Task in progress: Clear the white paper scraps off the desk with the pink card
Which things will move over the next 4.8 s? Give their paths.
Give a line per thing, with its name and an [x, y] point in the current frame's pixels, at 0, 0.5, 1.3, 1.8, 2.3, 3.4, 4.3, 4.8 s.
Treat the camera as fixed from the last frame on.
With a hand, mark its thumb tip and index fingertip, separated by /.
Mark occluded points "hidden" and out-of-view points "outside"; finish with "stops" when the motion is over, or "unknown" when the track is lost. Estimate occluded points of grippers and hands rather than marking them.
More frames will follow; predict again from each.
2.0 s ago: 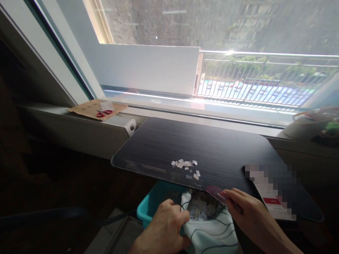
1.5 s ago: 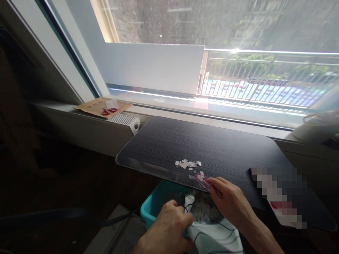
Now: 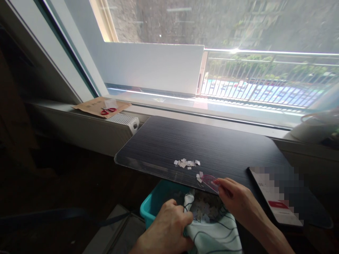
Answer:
translucent pink card: [210, 183] [214, 180] [218, 185] [217, 186] [221, 198] [219, 192] [215, 175] [214, 180]
right hand: [221, 186]/[214, 185] [223, 184]/[216, 181] [227, 188]/[219, 187] [228, 192]/[220, 189] [234, 202]/[226, 202] [231, 196]/[226, 198] [224, 178]/[220, 180] [224, 181]/[218, 182]

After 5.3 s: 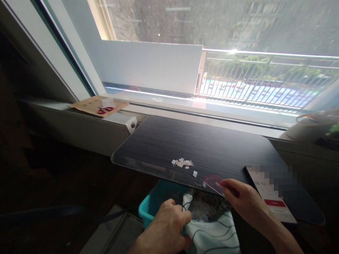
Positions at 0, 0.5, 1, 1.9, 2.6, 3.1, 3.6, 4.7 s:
translucent pink card: [214, 184] [204, 191] [205, 187] [198, 165] [199, 168] [203, 171] [203, 175] [205, 187]
teal bin with striped liner: [189, 215] [203, 218] [203, 218] [187, 213] [187, 214] [187, 214] [187, 214] [182, 212]
left hand: [189, 243]/[185, 231] outside/[202, 238] outside/[200, 236] [186, 246]/[182, 231] [187, 243]/[183, 229] [186, 243]/[183, 229] [188, 244]/[184, 230] [180, 236]/[177, 228]
right hand: [225, 188]/[219, 189] [216, 195]/[211, 200] [215, 192]/[209, 194] [207, 170]/[203, 170] [208, 172]/[203, 173] [210, 173]/[205, 174] [211, 176]/[207, 177] [216, 189]/[211, 193]

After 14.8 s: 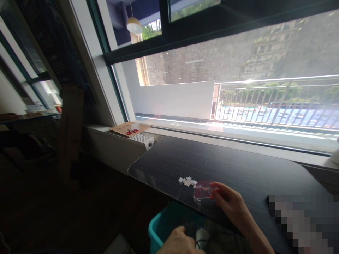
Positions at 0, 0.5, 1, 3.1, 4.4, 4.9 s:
translucent pink card: [203, 190] [204, 197] [202, 196] [208, 201] [206, 183] [206, 182]
teal bin with striped liner: [196, 233] [196, 233] [194, 233] [178, 232] hidden hidden
left hand: outside outside outside [172, 253]/outside unknown

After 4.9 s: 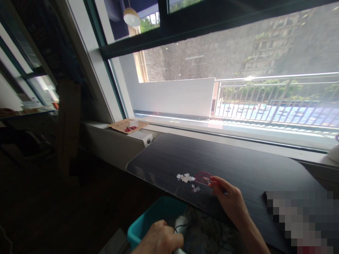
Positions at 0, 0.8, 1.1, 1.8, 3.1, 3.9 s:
translucent pink card: [204, 179] [203, 182] [202, 187] [198, 189] [211, 193] [218, 188]
teal bin with striped liner: hidden [194, 228] [195, 229] [196, 229] [182, 226] [182, 228]
right hand: [213, 184]/[209, 180] [211, 187]/[207, 184] [211, 190]/[206, 189] [207, 194]/[203, 194] [220, 190]/[214, 186] [229, 188]/[224, 183]

